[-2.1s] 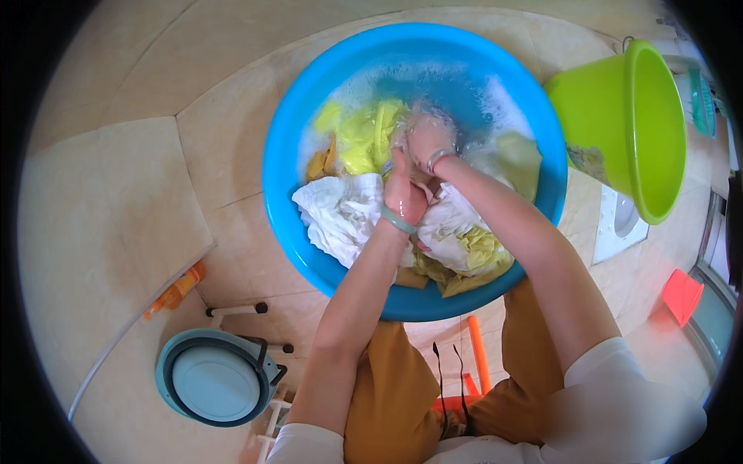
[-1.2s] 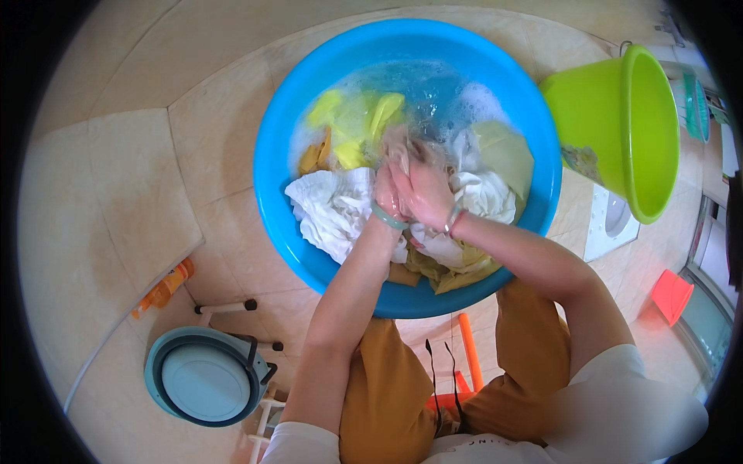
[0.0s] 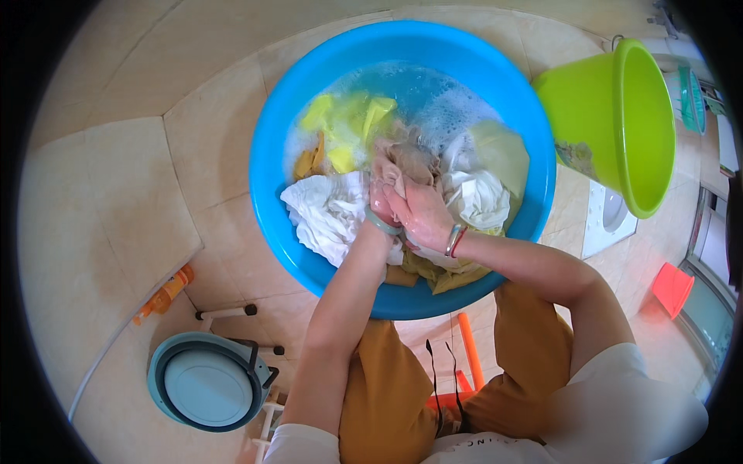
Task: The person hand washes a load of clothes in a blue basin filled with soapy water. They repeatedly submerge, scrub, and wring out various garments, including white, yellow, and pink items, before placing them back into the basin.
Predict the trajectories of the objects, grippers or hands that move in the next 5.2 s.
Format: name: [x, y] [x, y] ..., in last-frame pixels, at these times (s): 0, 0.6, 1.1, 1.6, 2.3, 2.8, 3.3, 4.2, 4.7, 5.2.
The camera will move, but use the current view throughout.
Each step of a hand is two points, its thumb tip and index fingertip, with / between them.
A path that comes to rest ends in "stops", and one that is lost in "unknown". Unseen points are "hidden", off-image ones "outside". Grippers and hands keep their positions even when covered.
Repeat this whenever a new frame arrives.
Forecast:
pinkish-beige garment: [404, 164] [399, 130] [403, 129] [393, 148] [398, 131] [416, 156] [407, 161] [405, 139] [411, 134] [406, 147]
left hand: [378, 154]/[401, 140] [361, 106]/[387, 100] [382, 121]/[410, 109] [371, 139]/[400, 130] [364, 115]/[399, 104] [398, 139]/[422, 128] [392, 144]/[419, 133] [375, 112]/[393, 101] [369, 122]/[387, 112] [381, 114]/[403, 112]
right hand: [385, 181]/[393, 177] [429, 118]/[442, 105] [387, 176]/[394, 158] [382, 163]/[390, 168] [418, 115]/[416, 98] [392, 96]/[397, 102] [395, 105]/[402, 108] [362, 193]/[372, 179] [426, 102]/[433, 96] [372, 193]/[381, 182]

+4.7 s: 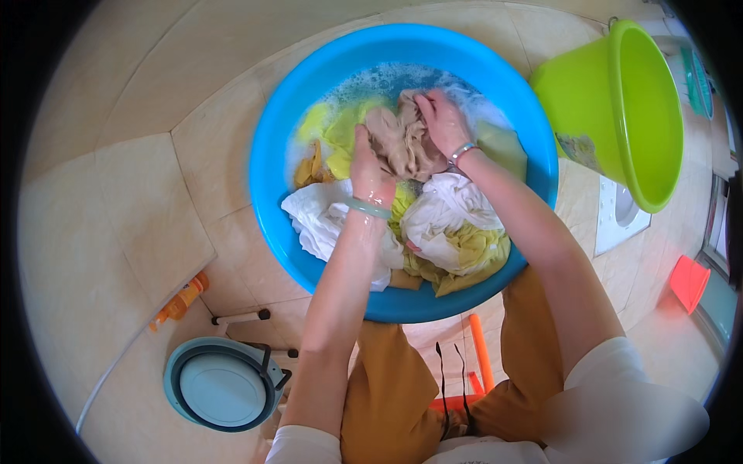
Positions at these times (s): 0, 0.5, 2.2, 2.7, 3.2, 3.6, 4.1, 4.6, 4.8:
pinkish-beige garment: [401, 139] [392, 154] [362, 126] [386, 137] [384, 146] [387, 130] [387, 125] [383, 152] [389, 134]
left hand: [358, 132]/[375, 120] [365, 123]/[388, 119] [351, 135]/[373, 118] [352, 125]/[364, 112] [353, 113]/[392, 119] [356, 117]/[377, 108] [351, 122]/[356, 105] [355, 119]/[373, 109] [359, 121]/[400, 107]
right hand: [413, 106]/[420, 99] [359, 203]/[368, 192] [343, 164]/[354, 162] [420, 125]/[426, 117] [335, 210]/[350, 203] [352, 169]/[361, 171] [412, 120]/[420, 108] [337, 229]/[350, 216] [330, 193]/[349, 190]

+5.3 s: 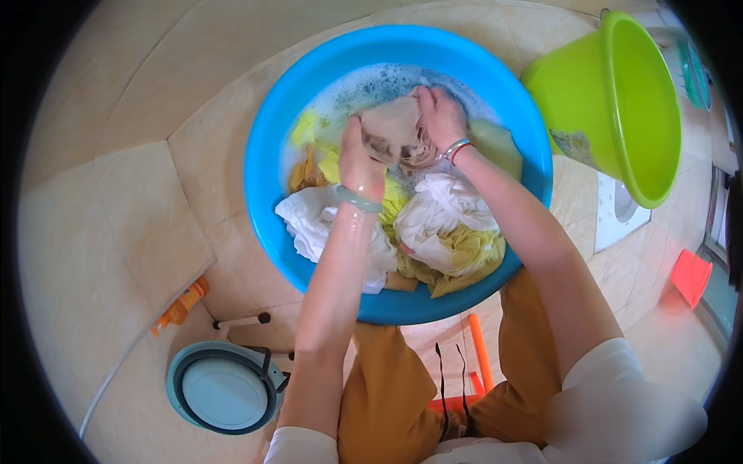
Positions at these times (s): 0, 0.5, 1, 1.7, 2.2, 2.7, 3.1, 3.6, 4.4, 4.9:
pinkish-beige garment: [396, 131] [382, 123] [424, 149] [397, 176] [405, 183] [406, 152] [498, 110] [650, 126] hidden hidden
bright yellow shirt with green patch: [324, 148] [324, 148] [324, 148] [324, 148] [324, 148] [324, 148] [324, 148] [324, 148] [358, 154] [348, 159]
mustard-brown garment: [305, 173] [305, 173] [305, 173] [305, 173] [305, 173] [305, 173] [305, 173] [305, 173] [308, 191] [309, 202]
left hand: [353, 118]/[364, 107] [365, 138]/[370, 127] [407, 146]/[423, 130] [367, 139]/[395, 123] [371, 146]/[390, 135] [354, 138]/[390, 126] [501, 97]/[473, 66] [671, 133]/[644, 79] [340, 143]/[335, 120] [317, 205]/[301, 201]
right hand: [420, 92]/[425, 98] [395, 133]/[403, 115] [439, 117]/[419, 115] [375, 195]/[389, 179] [377, 176]/[397, 181] [434, 126]/[409, 106] [519, 104]/[505, 60] [663, 117]/[656, 102] [409, 176]/[399, 152] [405, 214]/[405, 206]

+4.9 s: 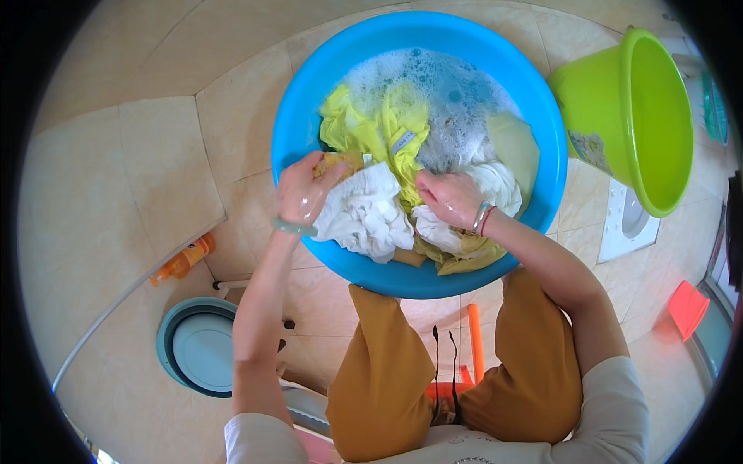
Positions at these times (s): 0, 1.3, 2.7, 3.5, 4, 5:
bright yellow shirt with green patch: [377, 130] [397, 125] [439, 140] [444, 160] [452, 137] [414, 117]
mustard-brown garment: [334, 165] [340, 131] stops
left hand: [341, 169]/[325, 165] [420, 172]/[406, 162] [411, 227]/[422, 213] [426, 140]/[422, 131] [404, 98]/[408, 101] [343, 51]/[371, 53]
right hand: [424, 190]/[425, 183] [430, 198]/[428, 188] [526, 157]/[521, 147] [473, 141]/[478, 141] [501, 99]/[494, 104] [453, 173]/[458, 155]

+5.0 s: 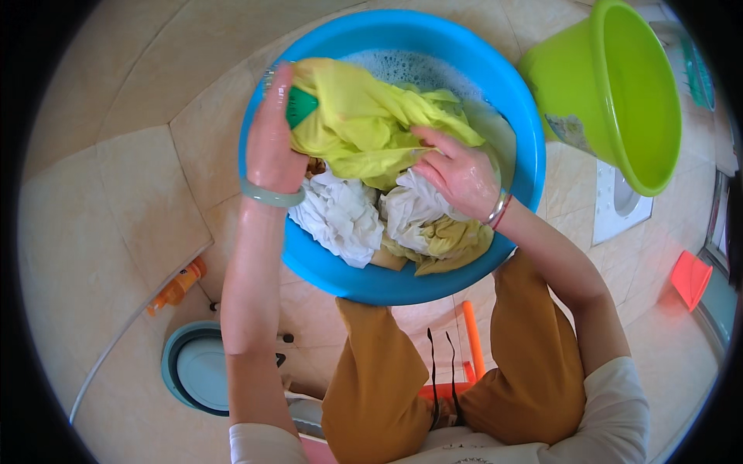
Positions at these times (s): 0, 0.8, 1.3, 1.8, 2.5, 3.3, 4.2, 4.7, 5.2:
bright yellow shirt with green patch: [371, 122] [366, 125] [390, 114] [373, 113] [392, 127] [393, 129] [385, 132] stops
left hand: [281, 68]/[314, 64] [330, 91]/[338, 83] [329, 98]/[334, 90] [276, 94]/[325, 80] [353, 124]/[374, 136] [377, 123]/[399, 128] [380, 129]/[396, 129] [378, 128]/[397, 129] [317, 115]/[361, 108]
right hand: [418, 173]/[421, 154] [395, 116]/[403, 78] [450, 62]/[431, 65] [427, 68]/[415, 73] [345, 169]/[361, 177] [391, 110]/[402, 123] [390, 106]/[401, 119] [388, 106]/[400, 120] [417, 99]/[423, 116]

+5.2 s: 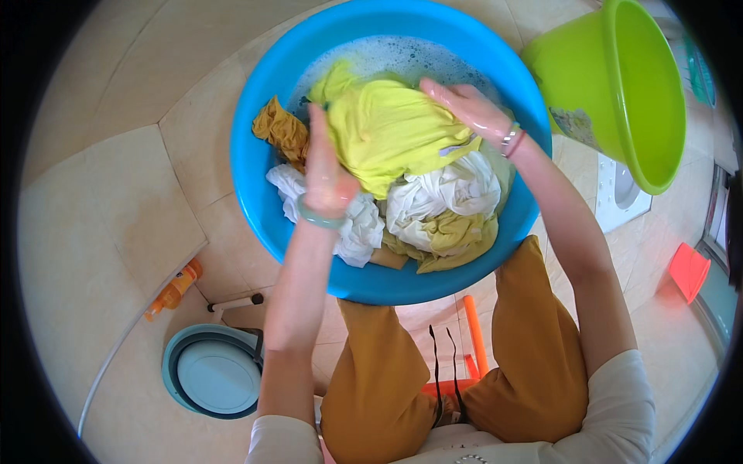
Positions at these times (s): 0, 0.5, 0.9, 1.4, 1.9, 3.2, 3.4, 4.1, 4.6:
bright yellow shirt with green patch: [392, 128] [412, 120] [368, 116] [397, 115] [402, 114] [393, 135] [395, 129] [408, 151] [409, 136]
left hand: [320, 106]/[367, 97] [341, 116]/[363, 126] [278, 98]/[335, 77] [360, 117]/[380, 115] [354, 121]/[373, 121] [372, 97]/[374, 96] [360, 91]/[366, 81] [352, 107]/[374, 91] [366, 86]/[367, 74]
right hand: [426, 88]/[432, 106] [476, 56]/[451, 63] [423, 112]/[413, 88] [373, 116]/[379, 120] [360, 145]/[374, 150] [413, 86]/[406, 70] [382, 155]/[375, 144] [353, 95]/[365, 102] [424, 80]/[426, 78]

